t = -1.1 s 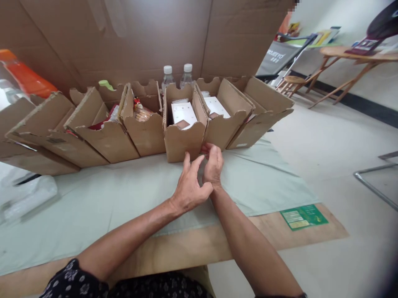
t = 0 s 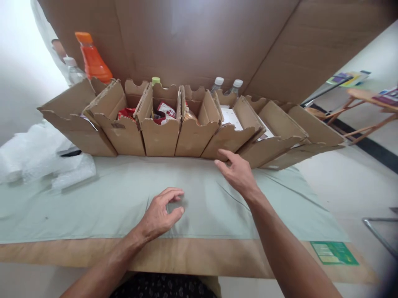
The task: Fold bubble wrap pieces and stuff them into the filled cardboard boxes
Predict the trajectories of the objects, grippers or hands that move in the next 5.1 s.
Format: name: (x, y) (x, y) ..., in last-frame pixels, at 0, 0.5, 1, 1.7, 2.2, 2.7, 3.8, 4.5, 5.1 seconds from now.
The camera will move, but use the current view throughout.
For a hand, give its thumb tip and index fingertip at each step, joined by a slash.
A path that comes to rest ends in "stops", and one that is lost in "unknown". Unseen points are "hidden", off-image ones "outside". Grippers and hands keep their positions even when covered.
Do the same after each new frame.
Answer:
cardboard box with biscuit packet: (197, 124) (195, 127) (241, 208) (231, 166) (237, 163) stops
narrow bubble wrap piece: (75, 173) (75, 173) (75, 173) (75, 173) (75, 173) (95, 183) (153, 227) (162, 226) (158, 210)
left hand: (180, 207)/(186, 195) (170, 192)/(171, 183) (172, 215)/(164, 179) (191, 202)/(182, 169) (140, 223)/(150, 206) (104, 197)/(108, 196) (119, 221)/(117, 209) (157, 184)/(163, 172) (148, 239)/(154, 225)
right hand: (217, 162)/(216, 154) (199, 134)/(195, 131) (324, 280)/(352, 230) (244, 193)/(244, 187) (233, 199)/(244, 200) unknown

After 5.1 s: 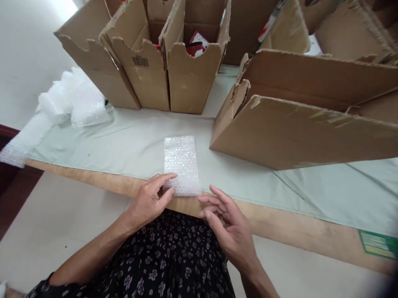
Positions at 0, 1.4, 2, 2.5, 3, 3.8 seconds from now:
cardboard box with biscuit packet: (302, 116) (302, 116) (302, 116) (302, 116) (310, 130) (332, 117)
narrow bubble wrap piece: (182, 166) (183, 169) (184, 187) (298, 205) (306, 112) (251, 45)
left hand: (171, 187)/(177, 177) (171, 171)/(173, 164) (181, 189)/(176, 167) (261, 128)/(294, 92) (243, 139)/(270, 136) (232, 142)/(224, 87)
right hand: (206, 209)/(204, 187) (192, 186)/(188, 177) (198, 197)/(196, 180) (372, 231)/(358, 218) outside outside

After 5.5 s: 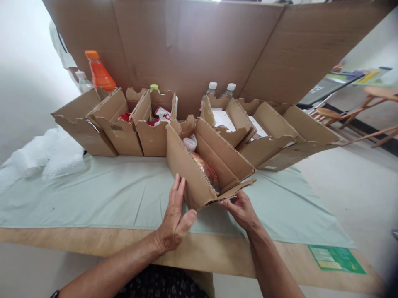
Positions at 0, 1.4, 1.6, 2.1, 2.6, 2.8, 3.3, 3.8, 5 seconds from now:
cardboard box with biscuit packet: (204, 167) (191, 126) (193, 112) stops
cardboard box with maroon and white pouch: (155, 124) (155, 124) (155, 124) (153, 126) (193, 199) (203, 203) (209, 163) (207, 159) (207, 159)
square bubble wrap sheet: (64, 160) (64, 160) (64, 160) (64, 160) (64, 160) (64, 160) (64, 160) (64, 160) (158, 205)
left hand: (199, 215)/(186, 179) (184, 175)/(177, 152) (183, 186)/(185, 167) (147, 228)/(153, 210) (131, 220)/(113, 191) (146, 228)/(137, 198) (172, 197)/(166, 169) (102, 190)/(103, 180) (155, 238)/(157, 224)
right hand: (216, 198)/(214, 184) (193, 185)/(192, 167) (194, 180)/(190, 170) (162, 131)/(159, 130) (252, 213)/(257, 197) (249, 245)/(251, 209) (221, 187)/(225, 182) (215, 190)/(223, 188) (197, 208)/(197, 196)

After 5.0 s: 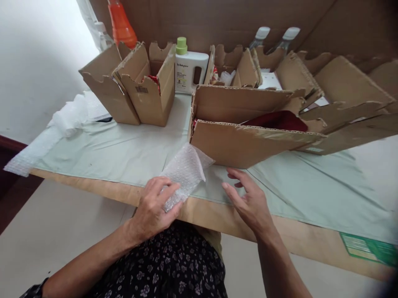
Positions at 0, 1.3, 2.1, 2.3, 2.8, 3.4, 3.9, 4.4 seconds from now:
square bubble wrap sheet: (185, 172) (200, 204) (196, 204) (195, 202) (196, 193) (194, 192) (165, 183) (167, 178)
left hand: (180, 200)/(184, 189) (178, 222)/(205, 225) (188, 213)/(196, 190) (171, 220)/(189, 199) (168, 204)/(174, 202) (167, 187)/(164, 188) (159, 155)/(166, 145) (155, 203)/(164, 195)
right hand: (224, 180)/(224, 170) (239, 231)/(235, 225) (231, 213)/(226, 195) (247, 240)/(236, 218) (228, 204)/(223, 199) (220, 181)/(223, 181) (177, 210)/(169, 197) (186, 203)/(181, 192)

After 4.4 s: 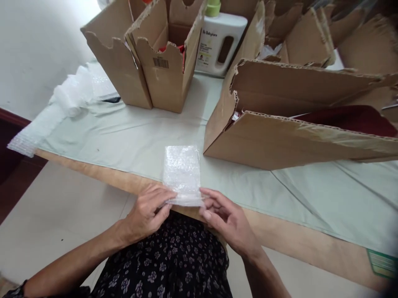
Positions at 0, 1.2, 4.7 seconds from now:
cardboard box with maroon and white pouch: (295, 123) (295, 123) (246, 134)
square bubble wrap sheet: (183, 175) (182, 161) hidden
left hand: (169, 201)/(179, 194) (166, 169)/(163, 154) (209, 177)/(189, 121)
right hand: (205, 207)/(198, 193) (193, 173)/(185, 165) (323, 199)/(309, 162)

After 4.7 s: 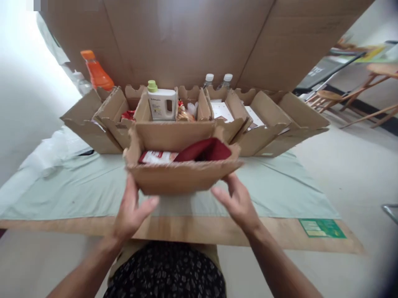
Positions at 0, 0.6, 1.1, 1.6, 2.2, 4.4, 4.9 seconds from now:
cardboard box with maroon and white pouch: (182, 161) (208, 152) (147, 162) (144, 155) (163, 124) (165, 113) (165, 113)
left hand: (159, 196)/(142, 162) (172, 201)/(147, 160) (149, 212)/(120, 190) (162, 209)/(133, 185) (180, 162)/(161, 140) (128, 168)/(128, 156) (82, 144)/(81, 144)
right hand: (216, 191)/(216, 171) (223, 177)/(226, 161) (170, 152)/(175, 134) (169, 144)/(171, 130) (185, 148)/(179, 150) unknown

